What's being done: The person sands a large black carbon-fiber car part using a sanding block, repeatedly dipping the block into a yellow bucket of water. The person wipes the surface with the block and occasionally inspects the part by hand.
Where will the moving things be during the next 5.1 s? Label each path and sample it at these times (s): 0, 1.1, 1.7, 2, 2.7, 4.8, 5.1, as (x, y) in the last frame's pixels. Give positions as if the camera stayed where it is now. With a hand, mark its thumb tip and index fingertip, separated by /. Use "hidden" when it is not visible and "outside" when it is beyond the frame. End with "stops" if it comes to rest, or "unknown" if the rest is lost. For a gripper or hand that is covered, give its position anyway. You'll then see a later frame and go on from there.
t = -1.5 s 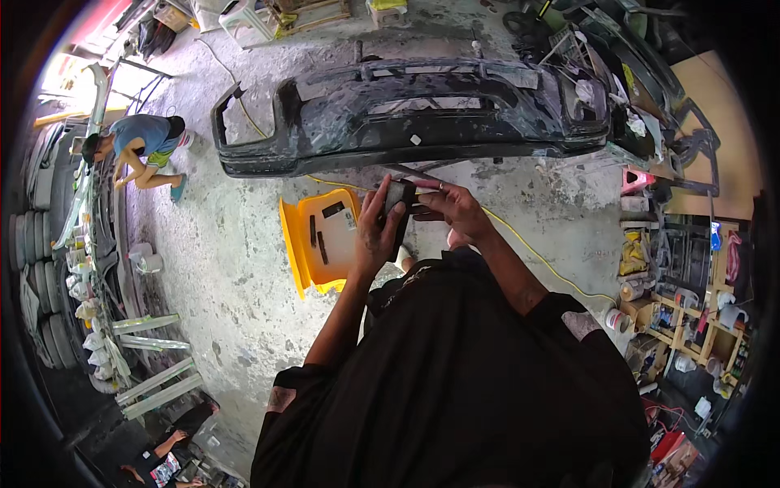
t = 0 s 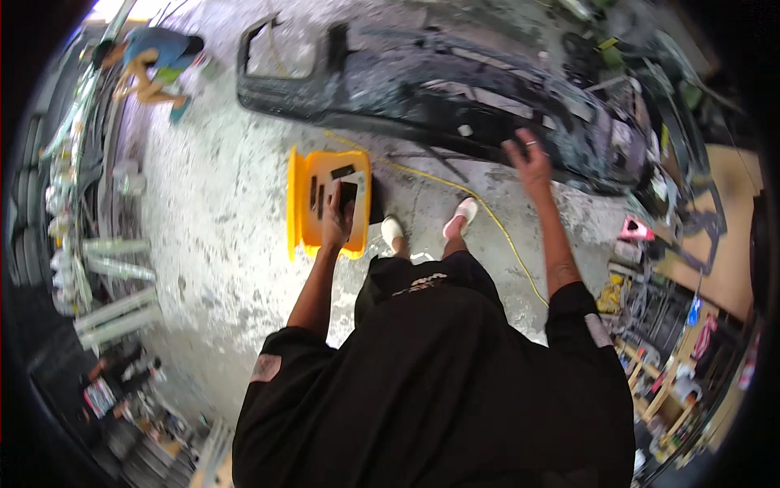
dark rectangular sanding block: (345, 205) (375, 170) (602, 177) (571, 215) (560, 202) (612, 220) (607, 214)
black sandpaper sheet: (347, 196) (374, 167) (603, 176) (571, 211) (559, 199) (611, 219) (606, 213)
left hand: (351, 202)/(338, 178) (373, 168)/(365, 153) (601, 186)/(605, 166) (572, 217)/(568, 198) (560, 200)/(553, 198) (605, 214)/(602, 215) (605, 211)/(602, 212)
right hand: (504, 145)/(518, 132) (511, 106)/(530, 87) (594, 162)/(597, 145) (572, 136)/(574, 109) (559, 146)/(561, 122) (568, 154)/(567, 127) (567, 150)/(565, 120)

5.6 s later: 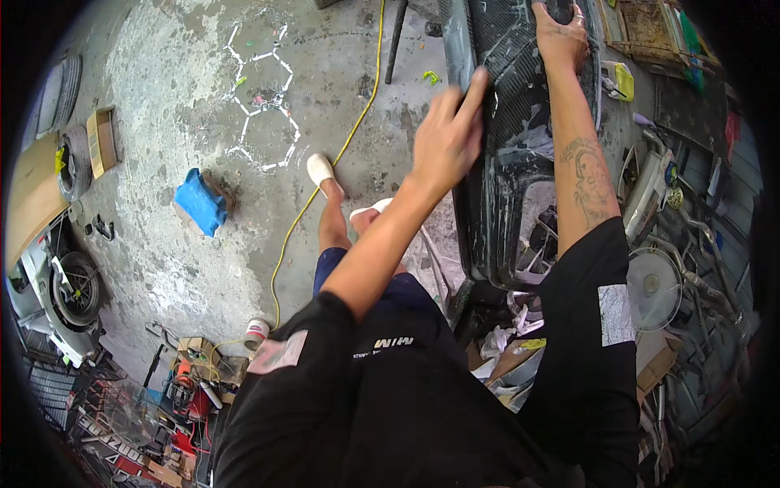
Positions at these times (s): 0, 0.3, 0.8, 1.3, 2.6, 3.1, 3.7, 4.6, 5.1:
dark rectangular sanding block: (475, 110) (416, 46) (460, 110) (453, 86) (409, 24) (458, 101) (400, 49) (436, 145) (426, 192)
black sandpaper sheet: (477, 105) (414, 35) (461, 105) (453, 81) (409, 17) (459, 96) (399, 43) (436, 137) (427, 185)
left hand: (477, 118)/(484, 73) (424, 47)/(396, 11) (463, 112)/(460, 73) (458, 94)/(446, 53) (418, 31)/outside (453, 93)/(444, 56) (410, 46)/(380, 16) (440, 144)/(418, 113) (434, 191)/(410, 164)
right hand: (539, 3)/(576, 7) outside outside/(577, 3) (531, 1)/(572, 3) outside outside outside (531, 4)/(566, 5) (540, 18)/(571, 20)

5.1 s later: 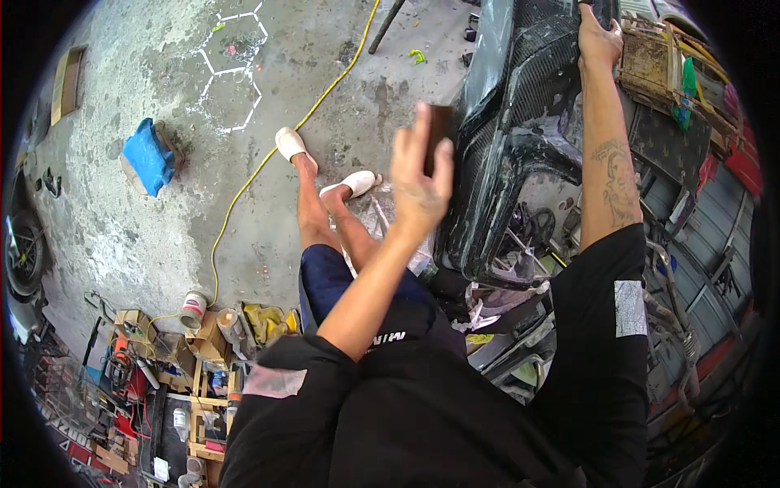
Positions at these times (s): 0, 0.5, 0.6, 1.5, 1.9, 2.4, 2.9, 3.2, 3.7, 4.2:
dark rectangular sanding block: (436, 137) (439, 38) (442, 61) (440, 48) (445, 55) (476, 93) outside outside hidden hidden
black sandpaper sheet: (439, 128) (440, 30) (443, 52) (439, 34) (444, 45) (477, 84) outside outside hidden hidden
left hand: (444, 139)/(425, 96) (447, 42)/(421, 3) (449, 66)/(426, 27) (450, 41)/(421, 8) (459, 56)/(424, 20) (478, 100)/(468, 53) outside (513, 12)/outside unknown
right hand: (586, 3)/(611, 17) outside outside/(604, 2) outside outside outside/(610, 14) outside/(609, 1) outside outside outside

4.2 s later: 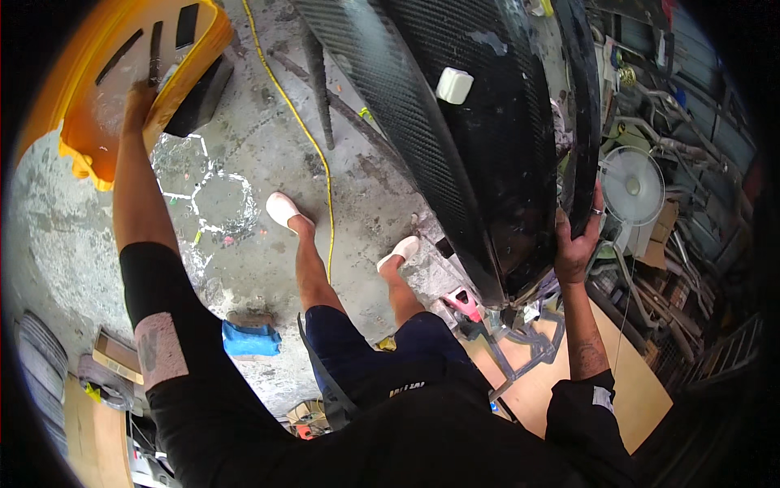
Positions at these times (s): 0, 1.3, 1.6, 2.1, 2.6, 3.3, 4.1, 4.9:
dark rectangular sanding block: hidden (509, 353) (509, 363) (511, 353) (507, 354) (485, 367) (453, 374) (449, 371)
black sandpaper sheet: hidden (510, 351) (510, 361) (512, 351) (508, 353) (487, 367) (455, 375) (450, 368)
left hand: (161, 76)/(156, 69) (504, 343)/(517, 348) (502, 352)/(518, 361) (508, 345)/(522, 353) (506, 342)/(522, 363) (496, 353)/(505, 376) (459, 359)/(456, 407) (457, 366)/(430, 374)
right hand: (563, 212)/(596, 175) (580, 265)/(623, 245) (579, 267)/(617, 242) (579, 261)/(612, 237) (573, 271)/(608, 243) (579, 271)/(619, 241) (572, 278)/(611, 248) (597, 193)/(641, 139)

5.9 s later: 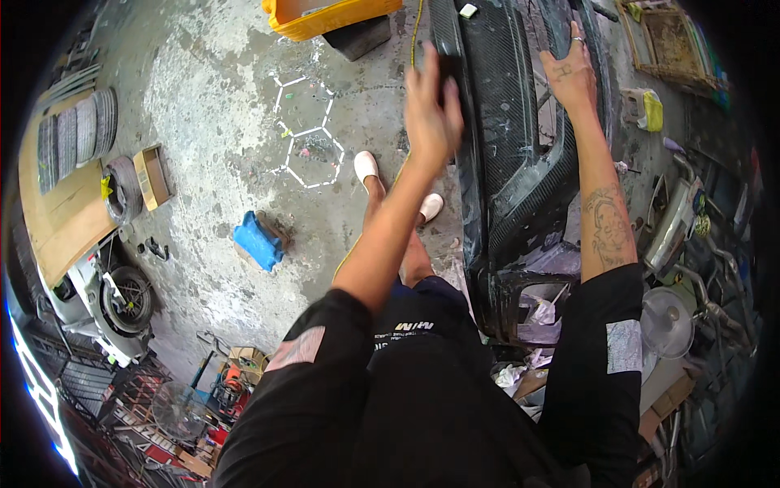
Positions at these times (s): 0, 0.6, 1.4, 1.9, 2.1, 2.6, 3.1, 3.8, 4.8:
dark rectangular sanding block: (446, 88) (411, 96) (451, 131) (484, 65) (488, 117) (504, 39) (497, 90) (436, 46) (441, 95)
black sandpaper sheet: (447, 79) (411, 87) (453, 125) (487, 60) (491, 112) (509, 35) (502, 87) (438, 37) (441, 85)
left hand: (450, 84)/(428, 44) (420, 99)/(392, 69) (458, 128)/(447, 89) (483, 73)/(509, 44) (482, 123)/(512, 97) (502, 44)/(531, 25) (490, 87)/(525, 75) (445, 48)/(423, 7) (443, 91)/(411, 56)
right hand: (544, 48)/(578, 23) (543, 64)/(573, 37) (529, 50)/(568, 27) (563, 51)/(596, 27) (561, 61)/(596, 37) (570, 51)/(603, 27) (565, 62)/(599, 38) (545, 47)/(580, 21) (543, 45)/(573, 18)

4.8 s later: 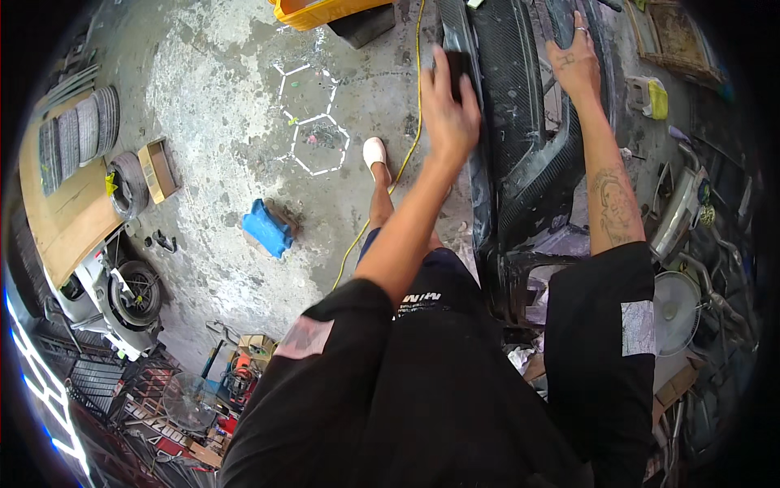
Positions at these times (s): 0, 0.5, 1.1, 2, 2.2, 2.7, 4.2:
dark rectangular sanding block: (457, 83) (472, 123) (405, 185) (388, 221) (369, 215) (341, 166) (327, 178)
black sandpaper sheet: (457, 73) (472, 114) (411, 169) (407, 200) (390, 193) (385, 163) (416, 244)
left hand: (459, 78)/(429, 46) (476, 121)/(453, 85) (398, 169)/(403, 140) (406, 214)/(418, 144) (366, 171)/(405, 143) (348, 146)/(372, 92) (337, 163)/(369, 128)
right hand: (551, 36)/(580, 12) (554, 41)/(584, 16) (562, 63)/(600, 33) (438, 189)/(451, 174) (425, 179)/(443, 160) (424, 218)/(435, 171) (469, 244)/(469, 200)

